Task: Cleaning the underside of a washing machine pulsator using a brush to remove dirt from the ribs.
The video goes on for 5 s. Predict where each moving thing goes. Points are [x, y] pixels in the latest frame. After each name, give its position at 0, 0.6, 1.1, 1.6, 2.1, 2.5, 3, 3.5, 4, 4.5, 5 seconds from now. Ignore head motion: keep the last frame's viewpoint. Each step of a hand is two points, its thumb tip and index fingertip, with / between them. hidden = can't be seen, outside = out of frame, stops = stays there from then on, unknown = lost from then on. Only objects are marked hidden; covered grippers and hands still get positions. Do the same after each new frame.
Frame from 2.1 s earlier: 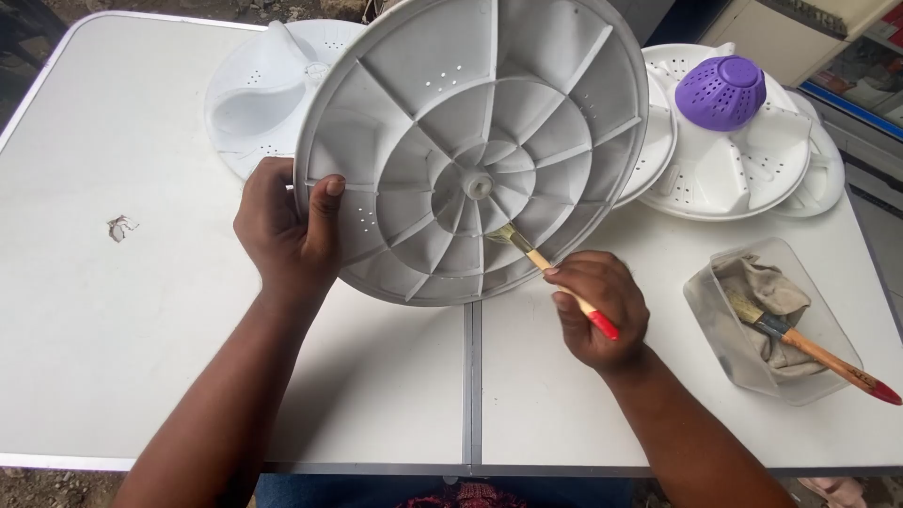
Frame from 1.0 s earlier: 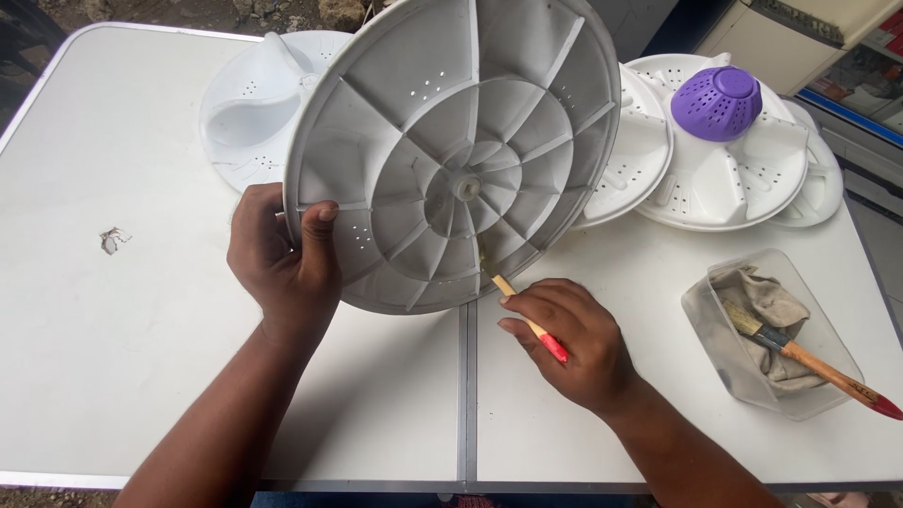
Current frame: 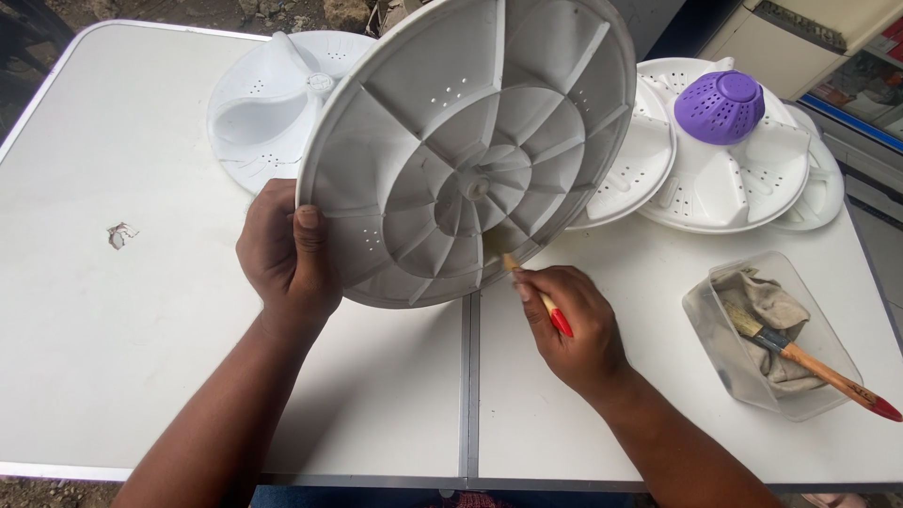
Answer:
large grey-white ribbed pulsator: [467, 152] [453, 144] [442, 140] [445, 145] [453, 146] [448, 145] [450, 146] [456, 151] [459, 151] [463, 157] [489, 168]
small red-tipped wooden brush with shiny ferrule: [531, 285] [541, 267] [526, 270] [530, 274] [534, 272] [509, 290] [512, 293] [530, 278] [531, 277] [544, 292] [533, 312]
left hand: [298, 209]/[324, 205] [285, 201]/[309, 200] [267, 182]/[295, 193] [260, 184]/[293, 191] [269, 193]/[298, 190] [261, 187]/[293, 187] [261, 193]/[292, 191] [264, 199]/[293, 190] [269, 202]/[297, 194] [268, 201]/[289, 194] [289, 233]/[302, 213]
right hand: [519, 291]/[516, 277] [530, 284]/[522, 271] [525, 284]/[514, 260] [528, 286]/[516, 258] [537, 281]/[527, 254] [504, 301]/[494, 275] [504, 300]/[492, 283] [525, 288]/[513, 265] [524, 282]/[514, 259] [544, 302]/[531, 282] [533, 307]/[512, 307]

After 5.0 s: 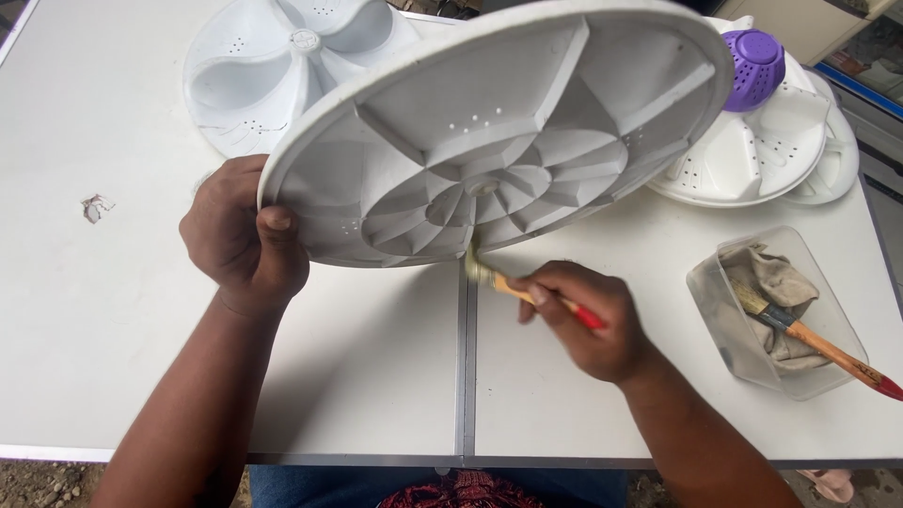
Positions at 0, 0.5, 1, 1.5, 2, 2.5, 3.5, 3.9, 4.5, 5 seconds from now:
large grey-white ribbed pulsator: [491, 140] [483, 134] [474, 126] [468, 124] [457, 121] [448, 114] [469, 123] [498, 159] [500, 157] [516, 173]
small red-tipped wooden brush with shiny ferrule: [535, 295] [543, 292] [537, 292] [564, 278] [568, 295] [583, 266] [582, 286] [532, 291] [532, 296] [528, 287]
left hand: [271, 211]/[287, 189] [276, 205]/[286, 184] [272, 192]/[286, 179] [262, 185]/[278, 174] [254, 172]/[274, 167] [246, 168]/[270, 165] [261, 189]/[282, 177] [292, 241]/[303, 215] [296, 253]/[308, 217] [319, 285]/[321, 244]
right hand: [535, 290]/[513, 289] [561, 301]/[535, 287] [538, 303]/[523, 298] [581, 286]/[556, 269] [581, 288]/[557, 288] [588, 274]/[577, 264] [604, 323]/[582, 294] [543, 306]/[524, 285] [548, 332]/[528, 305] [536, 303]/[523, 282]

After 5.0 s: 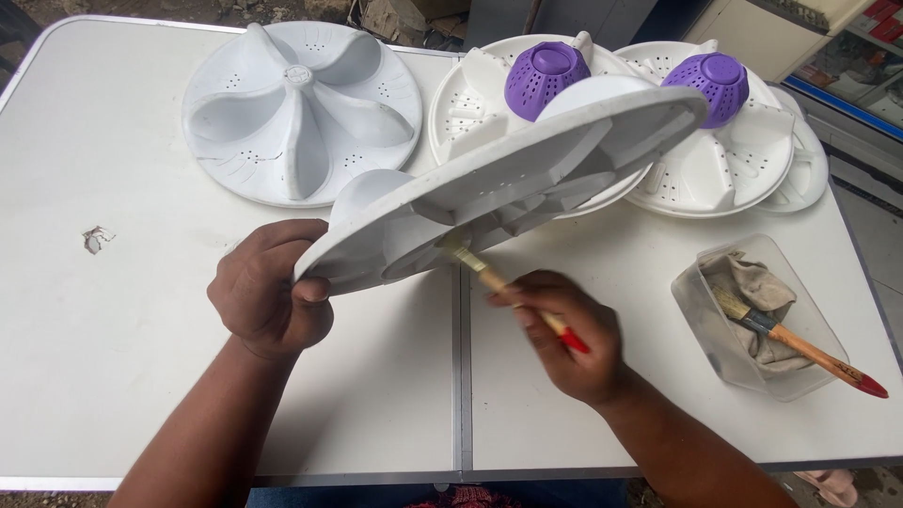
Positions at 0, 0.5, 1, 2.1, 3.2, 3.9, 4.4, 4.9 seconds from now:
large grey-white ribbed pulsator: [498, 189] [491, 182] [484, 179] [488, 188] [507, 204] [500, 197] [460, 150] [465, 157]
small red-tipped wooden brush with shiny ferrule: [515, 296] [534, 301] [525, 313] [534, 278] [573, 276] [577, 278] [561, 280] [558, 249]
left hand: [315, 300]/[316, 262] [307, 286]/[314, 253] [297, 293]/[309, 257] [302, 307]/[310, 266] [318, 317]/[322, 275] [303, 303]/[310, 268] [262, 241]/[288, 222] [270, 244]/[293, 229]
right hand: [522, 312]/[509, 292] [573, 303]/[545, 294] [557, 312]/[525, 307] [559, 300]/[537, 275] [614, 287]/[578, 272] [627, 284]/[597, 275] [576, 307]/[563, 291] [563, 271]/[560, 251]

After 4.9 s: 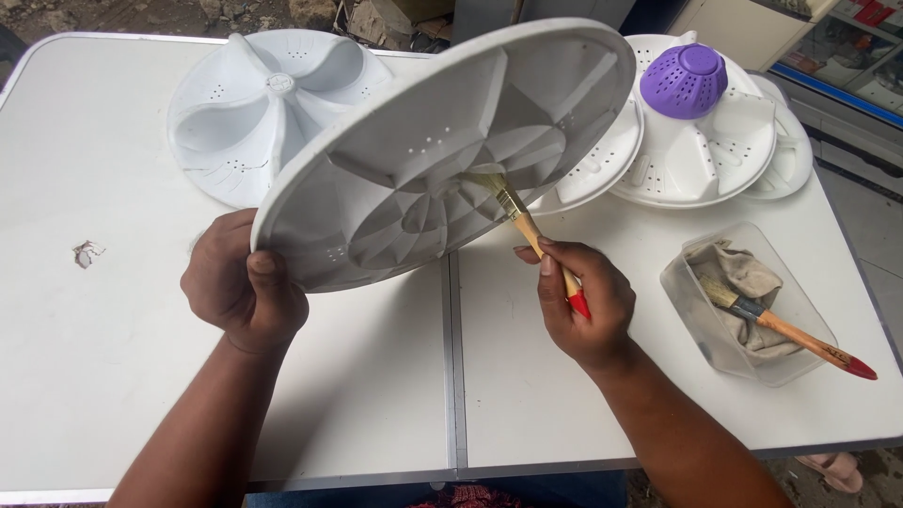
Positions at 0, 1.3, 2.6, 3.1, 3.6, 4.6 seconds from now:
large grey-white ribbed pulsator: [443, 158] [439, 153] [425, 139] [416, 136] [470, 180] [453, 163]
small red-tipped wooden brush with shiny ferrule: [540, 246] [580, 224] [525, 273] [526, 269] [514, 276] [532, 291]
left hand: [250, 252]/[275, 236] [253, 247]/[276, 233] [238, 228]/[266, 217] [231, 222]/[263, 212] [300, 289]/[311, 271] [270, 260]/[291, 245]
right hand: [546, 267]/[542, 247] [598, 238]/[591, 224] [539, 296]/[538, 271] [541, 297]/[525, 270] [518, 291]/[503, 271] [569, 299]/[545, 303]

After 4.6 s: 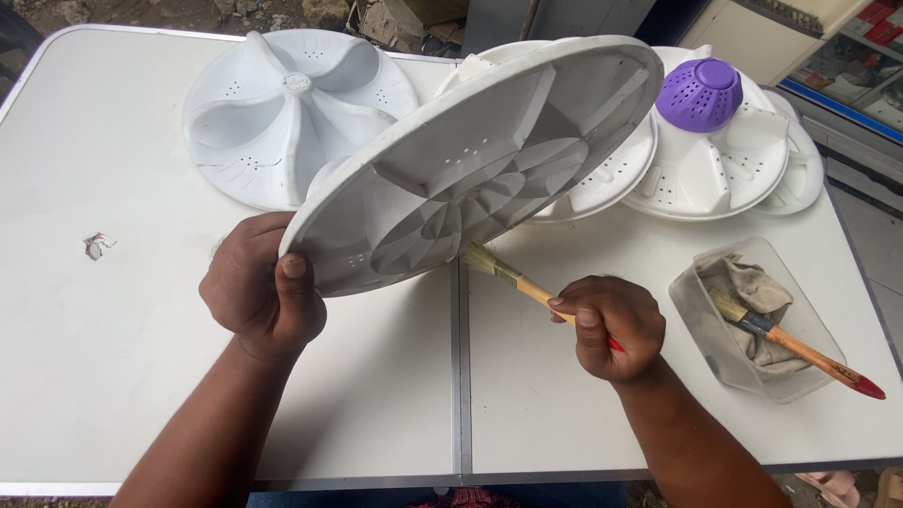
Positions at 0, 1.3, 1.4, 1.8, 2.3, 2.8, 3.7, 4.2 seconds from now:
large grey-white ribbed pulsator: [471, 168] [468, 166] [463, 158] [463, 157] [423, 136] [391, 127] stops
small red-tipped wooden brush with shiny ferrule: [543, 298] [539, 305] [543, 289] [533, 290] [554, 273] [524, 280] [507, 268] [516, 262]
left hand: [286, 259]/[307, 244] [281, 255]/[303, 238] [280, 248]/[299, 231] [279, 247]/[299, 230] [237, 205]/[271, 198] [204, 179]/[242, 187] [207, 181]/[243, 194] [208, 185]/[243, 194]
right hand: [582, 307]/[556, 310] [562, 309]/[557, 322] [561, 300]/[561, 307] [562, 291]/[551, 305] [577, 262]/[569, 281] [548, 264]/[539, 281] [508, 273]/[501, 272] [520, 272]/[516, 289]

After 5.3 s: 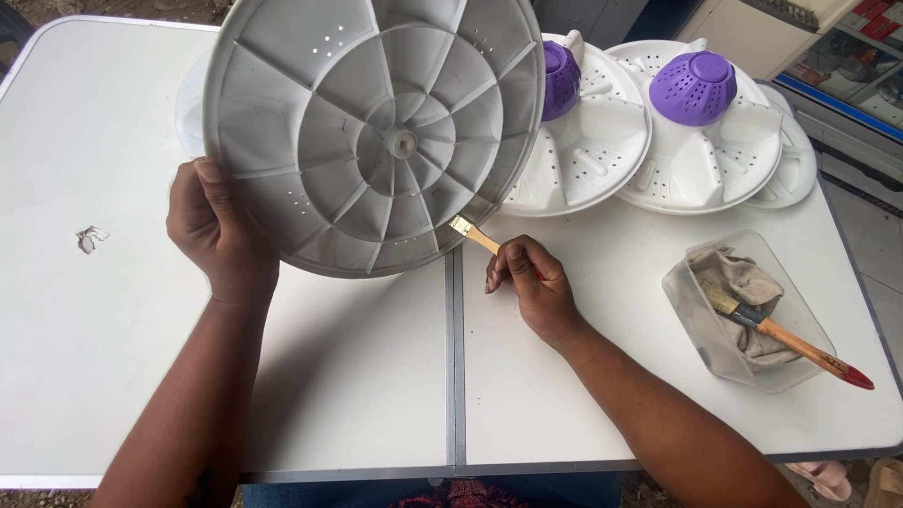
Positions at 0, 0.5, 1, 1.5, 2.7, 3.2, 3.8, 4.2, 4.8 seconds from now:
large grey-white ribbed pulsator: [378, 117] [376, 120] [383, 119] [402, 125] [403, 124] [406, 125] [413, 130] [418, 134] [420, 133]
small red-tipped wooden brush with shiny ferrule: [492, 247] [514, 249] [512, 248] [501, 247] [509, 259] [511, 261] [507, 254] [506, 250] [492, 249]
left hand: [193, 175]/[231, 183] [193, 166]/[229, 178] [201, 174]/[236, 183] [217, 190]/[250, 192] [225, 191]/[254, 191] [224, 193]/[257, 193] [236, 204]/[262, 201] [241, 210]/[269, 208] [244, 220]/[273, 209]
right hand: [515, 249]/[503, 273] [556, 248]/[543, 277] [556, 257]/[541, 285] [528, 258]/[512, 279] [539, 272]/[518, 286] [544, 276]/[520, 291] [536, 271]/[512, 282] [533, 262]/[509, 271] [510, 267]/[489, 267]

